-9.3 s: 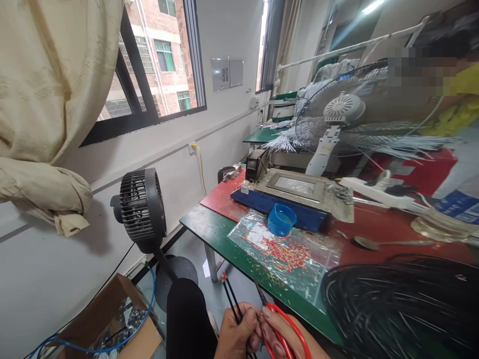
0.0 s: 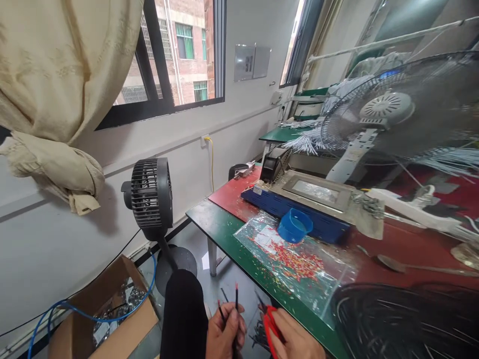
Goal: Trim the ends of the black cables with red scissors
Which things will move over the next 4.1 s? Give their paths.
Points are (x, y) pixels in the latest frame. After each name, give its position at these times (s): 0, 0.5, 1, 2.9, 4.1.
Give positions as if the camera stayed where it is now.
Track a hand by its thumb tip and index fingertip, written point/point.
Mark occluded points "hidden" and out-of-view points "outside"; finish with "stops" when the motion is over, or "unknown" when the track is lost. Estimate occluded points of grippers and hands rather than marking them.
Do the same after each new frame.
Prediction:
red-handled scissors: (269, 322) (319, 350) outside (296, 340) (292, 340)
black cable with stripped ends: (234, 317) (248, 312) (284, 334) (257, 328) (251, 328)
left hand: (236, 309)/(242, 312) (240, 292)/(249, 291) (288, 333)/(298, 331) (269, 324)/(267, 327) (266, 322)/(266, 334)
right hand: (267, 319)/(263, 316) (291, 336)/(289, 334) (303, 342)/(296, 343) (279, 328)/outside (275, 321)/(270, 357)

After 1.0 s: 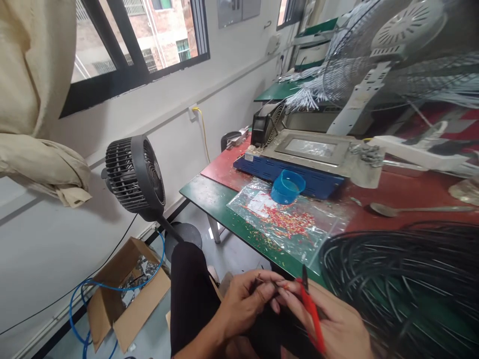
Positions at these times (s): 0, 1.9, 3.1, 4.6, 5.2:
red-handled scissors: (309, 301) (284, 288) (279, 288) (279, 293) (280, 293)
black cable with stripped ends: (269, 286) (247, 283) (243, 284) (243, 287) (244, 288)
left hand: (273, 285)/(284, 281) (257, 280)/(257, 281) (255, 278)/(257, 286) (256, 283)/(258, 296) (257, 289)/(260, 301)
right hand: (285, 290)/(280, 292) (269, 280)/(271, 303) (262, 276)/(261, 304) (265, 276)/(266, 307) (268, 279)/(271, 305)

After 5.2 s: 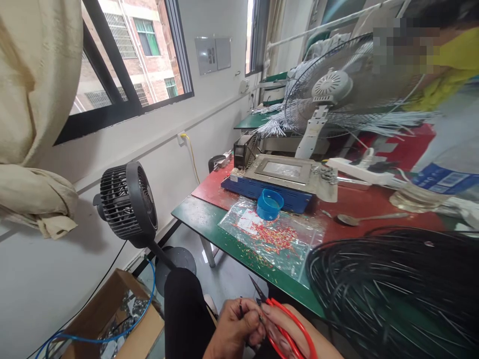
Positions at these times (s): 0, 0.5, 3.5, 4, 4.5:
red-handled scissors: (278, 314) (275, 309) (292, 186) (298, 153) (286, 157)
black cable with stripped ends: (242, 314) (241, 309) (294, 226) (302, 181) (294, 185)
left hand: (256, 313)/(260, 327) (252, 306)/(256, 317) unknown
right hand: (264, 300)/(271, 330) (260, 298)/(260, 329) (282, 182)/(286, 191) (288, 152)/(292, 157) (276, 157)/(281, 160)

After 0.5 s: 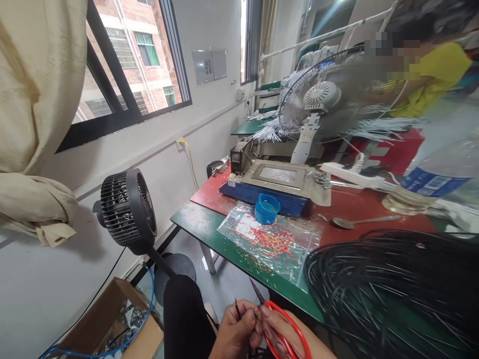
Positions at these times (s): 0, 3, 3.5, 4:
red-handled scissors: (275, 315) (287, 191) (292, 159) (281, 163)
black cable with stripped ends: (240, 315) (290, 231) (297, 186) (290, 190)
right hand: (259, 303)/(260, 336) (277, 187)/(282, 196) (282, 159)/(287, 163) (271, 163)/(277, 166)

